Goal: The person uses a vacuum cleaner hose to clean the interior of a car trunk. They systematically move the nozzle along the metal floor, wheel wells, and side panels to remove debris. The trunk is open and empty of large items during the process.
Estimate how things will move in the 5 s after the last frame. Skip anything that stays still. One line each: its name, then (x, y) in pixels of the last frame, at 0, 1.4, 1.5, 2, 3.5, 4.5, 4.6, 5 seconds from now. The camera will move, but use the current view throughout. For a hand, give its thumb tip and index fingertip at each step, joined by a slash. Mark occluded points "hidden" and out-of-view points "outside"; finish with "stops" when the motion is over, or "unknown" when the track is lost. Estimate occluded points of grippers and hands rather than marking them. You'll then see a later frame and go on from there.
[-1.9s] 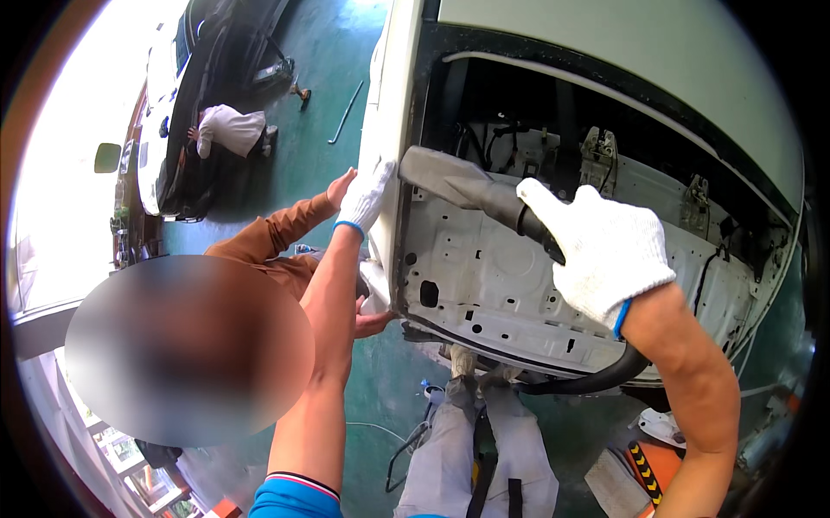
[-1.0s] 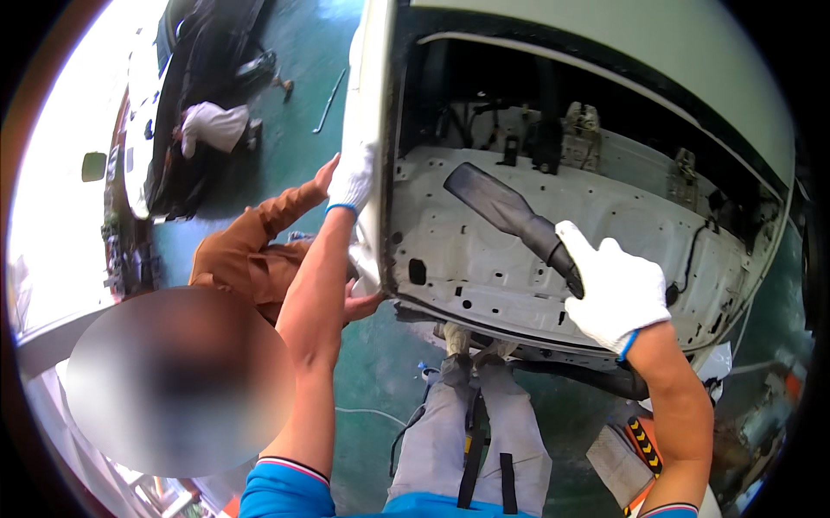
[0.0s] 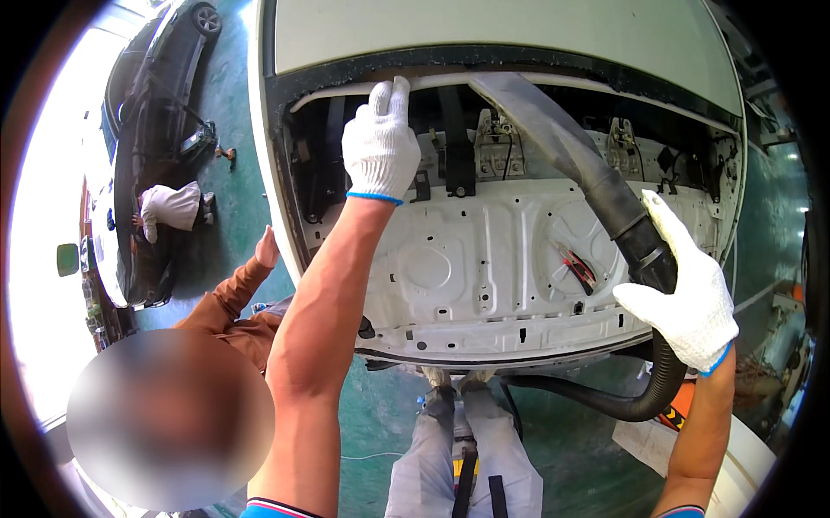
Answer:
black vacuum hose with flat nozzle: (635, 237) (471, 176) (466, 178) (595, 199) (667, 240) (731, 284) (730, 282) (725, 261)
left hand: (396, 125)/(400, 80) (415, 142)/(404, 111) (415, 142)/(402, 111) (406, 143)/(401, 90) (399, 134)/(398, 85) (533, 108)/(551, 68) stops
right hand: (627, 295)/(649, 196) (449, 228)/(490, 146) (445, 229)/(486, 147) (578, 239)/(601, 162) (651, 267)/(675, 221) (717, 308)/(747, 267) (719, 301)/(743, 263) (717, 285)/(735, 241)

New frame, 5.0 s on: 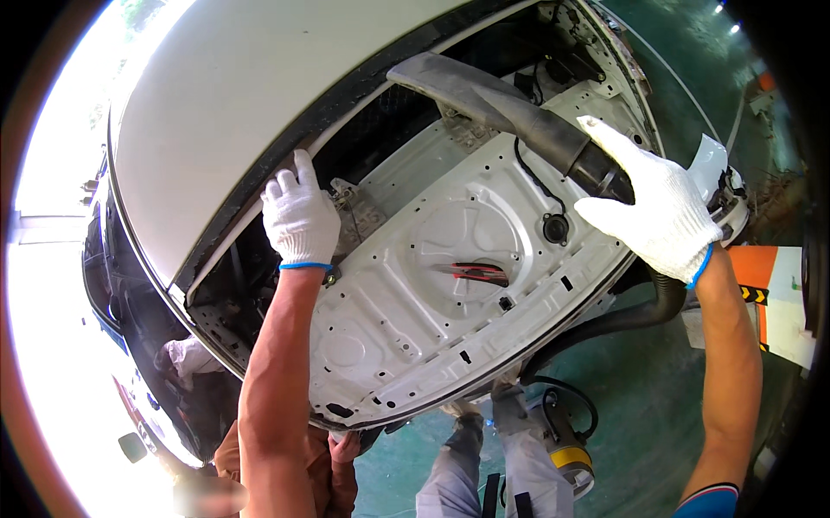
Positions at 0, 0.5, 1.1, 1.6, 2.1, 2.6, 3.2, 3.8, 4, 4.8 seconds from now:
black vacuum hose with flat nozzle: (590, 166) (544, 170) (527, 184) (511, 192) (489, 193) (492, 208) (437, 191) (537, 138) (495, 167) (578, 182)
left hand: (313, 194)/(297, 152) (321, 194)/(303, 155) (321, 195)/(303, 155) (324, 193)/(304, 155) (323, 194)/(304, 155) (325, 194)/(305, 155) (327, 193)/(305, 155) (325, 193)/(307, 152) (322, 195)/(302, 154) (371, 131)/(354, 87)
right hand: (595, 206)/(592, 126) (552, 209)/(544, 126) (534, 227)/(524, 136) (518, 234)/(506, 147) (494, 233)/(484, 147) (498, 246)/(495, 168) (455, 220)/(459, 159) (537, 179)/(546, 104) (504, 206)/(515, 125) (581, 222)/(584, 150)

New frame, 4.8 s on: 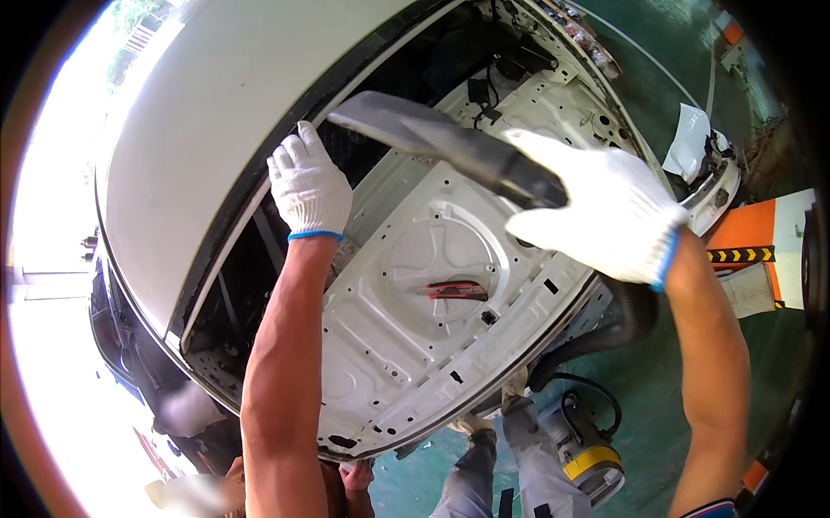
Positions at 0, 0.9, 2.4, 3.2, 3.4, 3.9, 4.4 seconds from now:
black vacuum hose with flat nozzle: (521, 177) (497, 112) (563, 34) (575, 34) (570, 27) (581, 29) (566, 32)
left hand: (323, 165)/(298, 125) (356, 154)/(338, 110) stops
right hand: (528, 221)/(526, 140) (522, 136)/(509, 91) (575, 62)/(565, 27) (579, 59)/(575, 23) (575, 57)/(576, 23) (580, 55)/(582, 30) (571, 60)/(573, 44)

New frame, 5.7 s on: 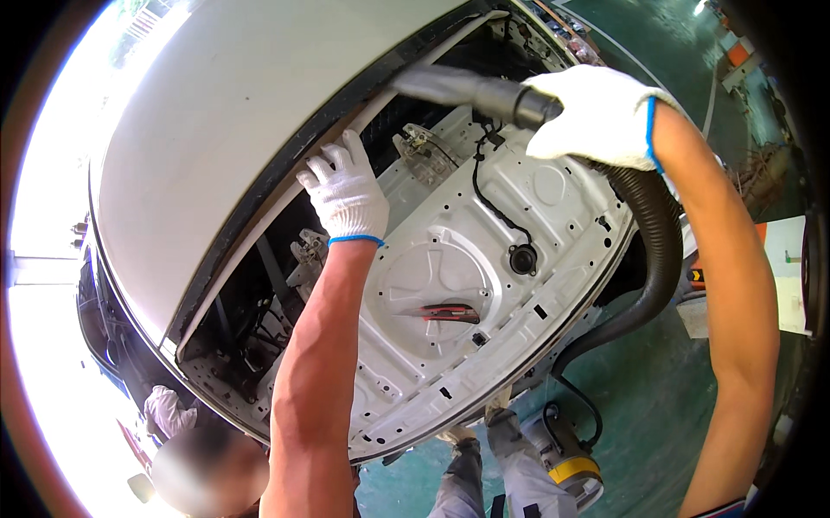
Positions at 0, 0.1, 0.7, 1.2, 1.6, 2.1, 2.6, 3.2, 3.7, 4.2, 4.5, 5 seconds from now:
black vacuum hose with flat nozzle: (530, 107) (504, 122) (541, 94) (590, 75) (620, 75) (593, 58) (587, 56) (585, 50) (593, 62) (594, 82) (610, 70) (601, 67)
right hand: (547, 150)/(542, 114) (528, 163)/(527, 125) (548, 132)/(538, 90) (597, 103)/(594, 77) (613, 97)/(616, 85) (596, 79)/(597, 69) (581, 76)/(596, 78) (580, 77)/(597, 74) (599, 93)/(604, 74) (611, 114)/(602, 77) (615, 103)/(608, 68) (609, 99)/(611, 80)

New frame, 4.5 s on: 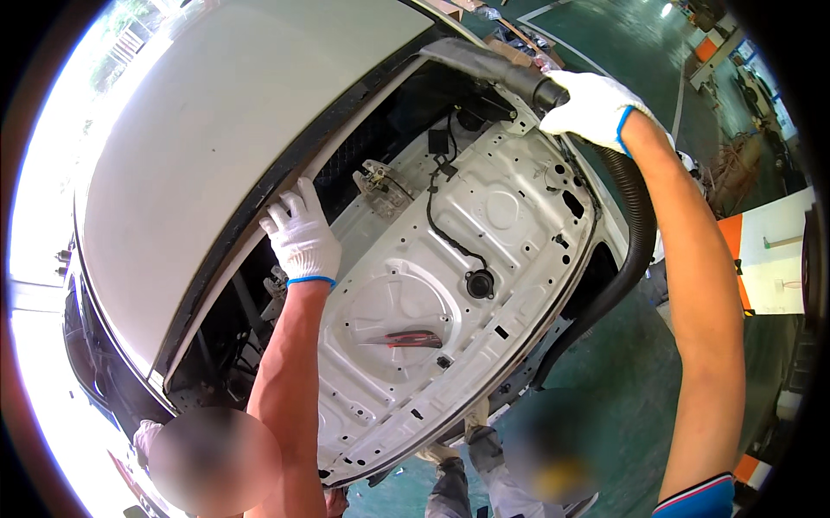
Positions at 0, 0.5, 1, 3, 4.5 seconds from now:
black vacuum hose with flat nozzle: (546, 93) (540, 90) (542, 93) (422, 268) (320, 306)
left hand: (311, 227)/(298, 179) (312, 224)/(299, 178) (314, 226)/(301, 180) (340, 202)/(319, 177) (256, 305)/(227, 282)
right hand: (549, 127)/(546, 91) (548, 122)/(552, 101) (545, 124)/(548, 98) (434, 315)/(419, 221) (325, 347)/(342, 319)

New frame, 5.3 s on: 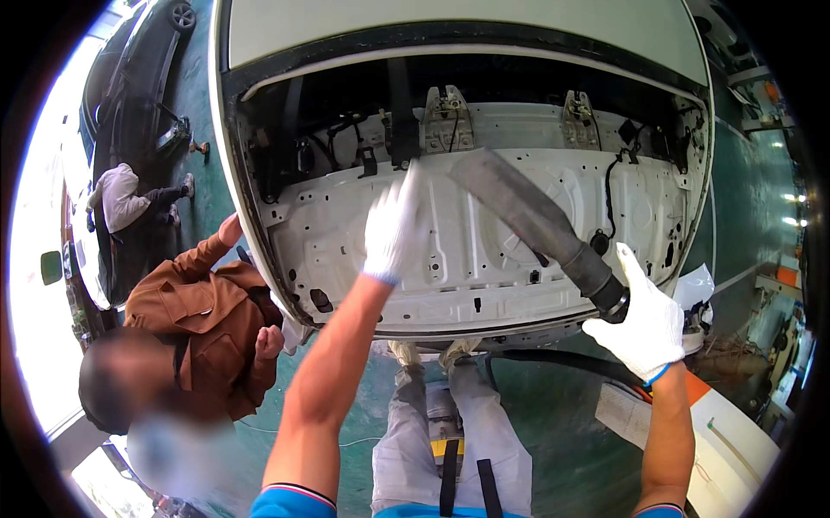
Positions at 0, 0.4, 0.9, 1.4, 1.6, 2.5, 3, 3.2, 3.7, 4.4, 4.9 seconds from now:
black vacuum hose with flat nozzle: (604, 291) (557, 316) (525, 333) (425, 332) (417, 349) (534, 356) (548, 354) (543, 352) (567, 372) (618, 356) (647, 332)
left hand: (418, 215)/(413, 168) (415, 346)/(411, 318) (422, 347)/(412, 315) (399, 323)/(401, 319) (389, 318)/(395, 321) (533, 307)/(507, 317) (553, 302)/(523, 306) (547, 299)/(518, 303) (571, 332)/(547, 333) (542, 341)/(528, 324) (463, 357)/(461, 321)
right hand: (595, 323)/(623, 243) (561, 346)/(572, 291) (523, 364)/(538, 320) (438, 366)/(455, 336) (433, 375)/(442, 349) (527, 382)/(549, 346) (540, 372)/(560, 344) (539, 372)/(556, 345) (565, 393)/(583, 370) (612, 366)/(619, 354) (642, 339)/(642, 333)

